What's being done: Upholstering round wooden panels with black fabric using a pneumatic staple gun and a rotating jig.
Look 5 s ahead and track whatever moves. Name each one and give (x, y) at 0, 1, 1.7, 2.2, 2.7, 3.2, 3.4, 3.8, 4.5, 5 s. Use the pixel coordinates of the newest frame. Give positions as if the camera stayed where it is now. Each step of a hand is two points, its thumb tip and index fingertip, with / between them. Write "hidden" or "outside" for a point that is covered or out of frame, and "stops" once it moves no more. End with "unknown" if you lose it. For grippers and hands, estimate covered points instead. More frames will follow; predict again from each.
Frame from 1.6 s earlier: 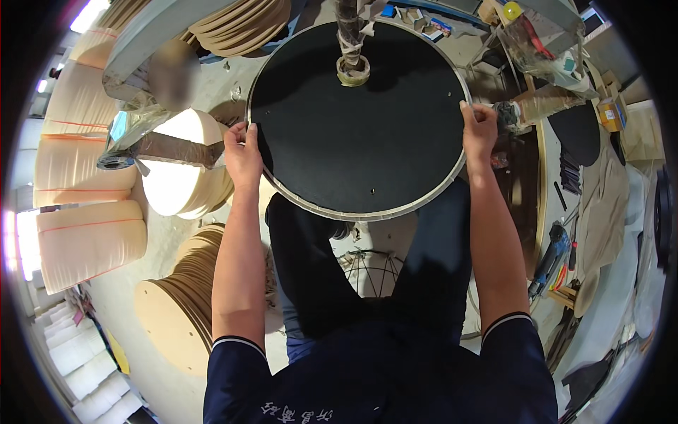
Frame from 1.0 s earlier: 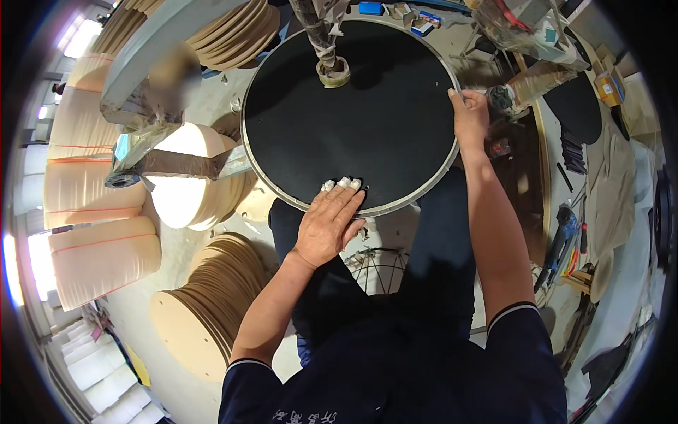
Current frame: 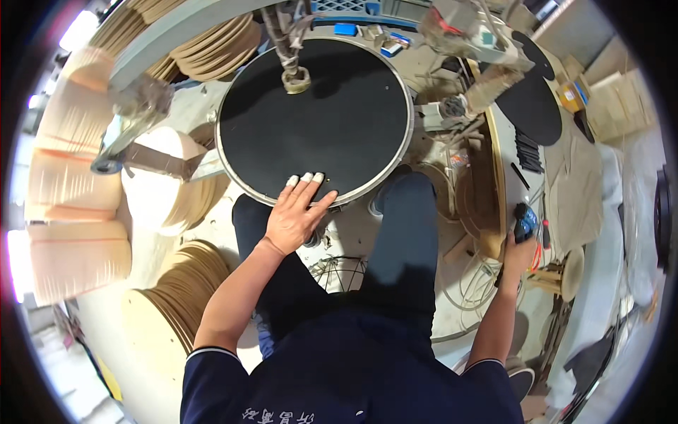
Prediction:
round wooden panel with black fabric: (314, 122) (302, 124) (305, 125) (302, 126) (299, 124) (301, 127) (301, 127) (300, 130) (306, 126) (307, 125)
blue pneumatic staple gun: (522, 228) (387, 204) (400, 202) (452, 231) (444, 237) (439, 238) (439, 238) (443, 242) stops
left hand: (320, 210)/(334, 190) (340, 209)/(359, 185) (352, 209)/(369, 182) (405, 188)/(403, 152) (273, 170)/(267, 150) (291, 204)/(290, 186) (316, 207)/(315, 188) (316, 201)/(302, 171) (337, 192)/(336, 173) (334, 196)/(336, 185)
right hand: (513, 231)/(533, 233) (382, 214)/(388, 218) (393, 211)/(397, 214) (439, 232)/(438, 234) (430, 238)/(432, 242) (426, 240)/(430, 245) (424, 242)/(428, 245) (428, 248)/(428, 243) stops

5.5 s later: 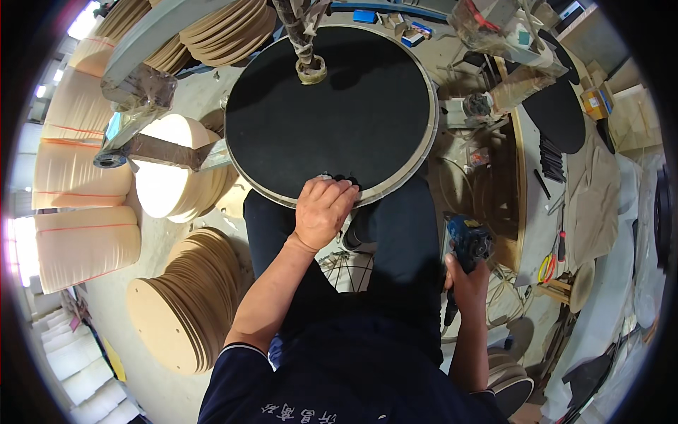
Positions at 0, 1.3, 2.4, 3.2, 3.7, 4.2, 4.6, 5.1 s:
blue pneumatic staple gun: (465, 246) (465, 247) (459, 245) (409, 206) (400, 203) (439, 216) (457, 231) (446, 229)
left hand: (351, 197)/(356, 187) (363, 192)/(370, 178) (366, 194)/(372, 182) (367, 209)/(374, 189) (366, 212)/(374, 196) (365, 205)/(366, 191) (414, 201)/(415, 185) (326, 198)/(313, 168)
right hand: (448, 254)/(451, 270) (447, 255)/(449, 272) (441, 257)/(445, 272) (397, 220)/(407, 224) (387, 220)/(401, 222) (425, 229)/(424, 225) (444, 238)/(441, 235) (436, 240)/(431, 235)

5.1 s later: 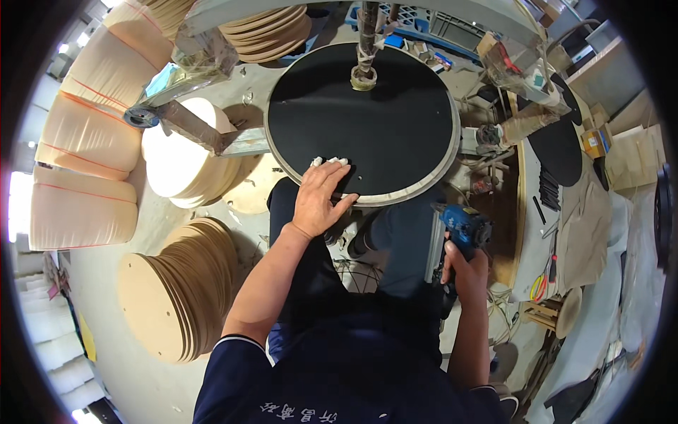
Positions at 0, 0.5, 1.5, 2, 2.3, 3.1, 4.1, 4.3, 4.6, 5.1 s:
blue pneumatic staple gun: (459, 235) (458, 239) (445, 231) (411, 212) (404, 214) (467, 230) (462, 242) (463, 241) (463, 245) (457, 241)
left hand: (352, 196)/(347, 167) (364, 195)/(366, 182) (361, 207)/(368, 194) (363, 211)/(371, 196) (363, 213)/(371, 199) (427, 200)/(437, 183) (356, 205)/(360, 184) (366, 214)/(378, 195) (359, 202)/(365, 183) (354, 192)/(358, 181)
right hand: (450, 243)/(444, 240) (448, 247)/(444, 240) (432, 245)/(436, 254) (399, 221)/(403, 229) (389, 225)/(394, 232) (457, 235)/(452, 239) (448, 247)/(447, 245) stops

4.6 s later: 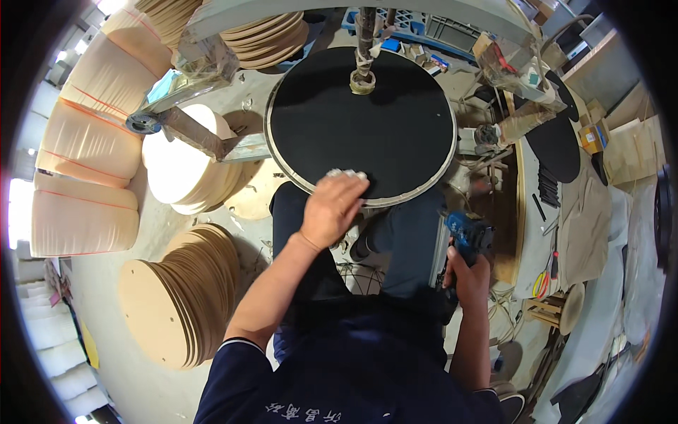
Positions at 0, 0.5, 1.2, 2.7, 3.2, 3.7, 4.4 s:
blue pneumatic staple gun: (464, 243) (458, 240) (456, 238) (407, 215) (419, 218) (454, 233) (451, 236)
left hand: (360, 204)/(366, 185) (355, 195)/(359, 183) (357, 191)/(360, 181) (370, 212)/(377, 199) (385, 212)/(389, 200) (372, 204)/(377, 184) (358, 201)/(363, 192)
right hand: (450, 248)/(449, 244) (447, 248)/(446, 242) (442, 249)/(443, 244) (397, 223)/(400, 234) (409, 224)/(414, 233) (441, 239)/(443, 245) (438, 243)/(441, 253)

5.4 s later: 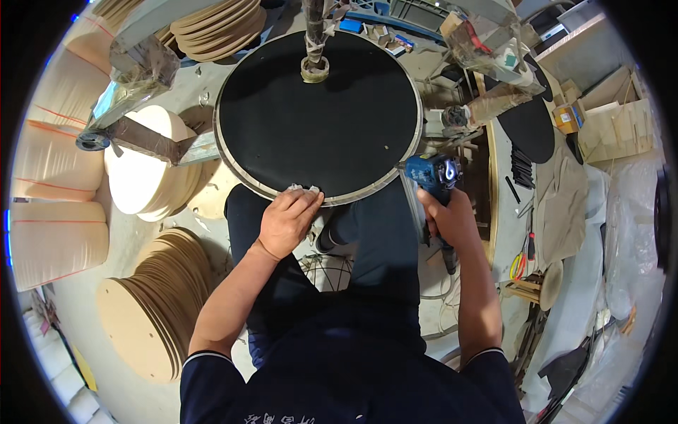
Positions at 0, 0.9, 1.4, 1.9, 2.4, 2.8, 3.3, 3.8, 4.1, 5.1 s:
blue pneumatic staple gun: (431, 188) (410, 194) (397, 203) (426, 202) (457, 213) (434, 227) (466, 220) (451, 220) (455, 220) (456, 255)
black strip of staples: (513, 190) (513, 190) (513, 190) (513, 190) (513, 190) (513, 190) (513, 190) (511, 190) (510, 212) (465, 240)
left hand: (312, 212)/(323, 195) (322, 211)/(332, 195) (337, 211)/(347, 191) (348, 209)/(357, 189) (392, 225)/(397, 212) (417, 250)/(415, 219) (417, 272)/(410, 274) (417, 275)/(407, 275) (430, 290)/(420, 281) (429, 318)/(415, 305)
right hand: (420, 191)/(430, 210) (399, 199)/(413, 215) (385, 209)/(397, 219) (416, 204)/(420, 226) (476, 208)/(448, 203) (438, 230)/(423, 222) (490, 208)/(464, 223) (503, 190)/(506, 183) (524, 194)/(528, 189) (485, 224)/(490, 220)

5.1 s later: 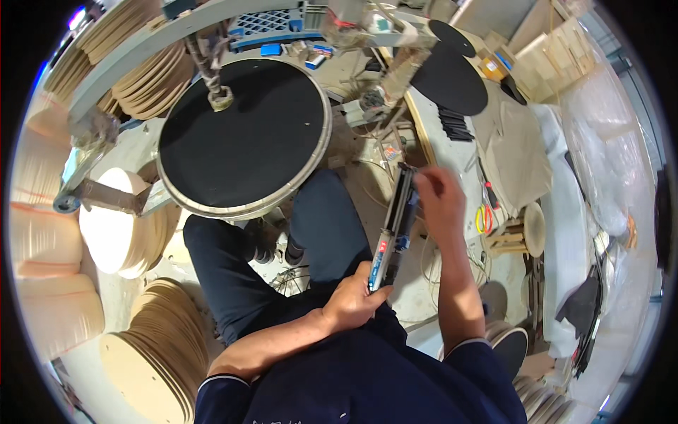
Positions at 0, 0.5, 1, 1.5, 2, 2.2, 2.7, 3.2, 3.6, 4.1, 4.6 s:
blue pneumatic staple gun: (400, 220) (419, 210) (389, 200) (412, 212) (389, 218) (391, 215) (387, 215) (376, 183) (350, 166) (339, 168) (331, 179)
left hand: (393, 289)/(376, 281) (387, 284)/(386, 265) (338, 209)/(329, 185) (282, 212)/(279, 195) (264, 197)/(262, 178) (264, 197)/(266, 184) (267, 200)/(269, 190) (272, 210)/(272, 192) (267, 215)/(271, 194) (272, 215)/(275, 193) (283, 212)/(285, 188)
right hand: (418, 181)/(424, 176) (443, 190)/(428, 201) (398, 189)/(375, 190) (417, 205)/(398, 204) (391, 215)/(375, 214) (389, 215)/(374, 214) (384, 216)/(370, 214) (370, 188)/(363, 185) (337, 174)/(352, 185) (329, 175)/(348, 189) (321, 187)/(337, 195)

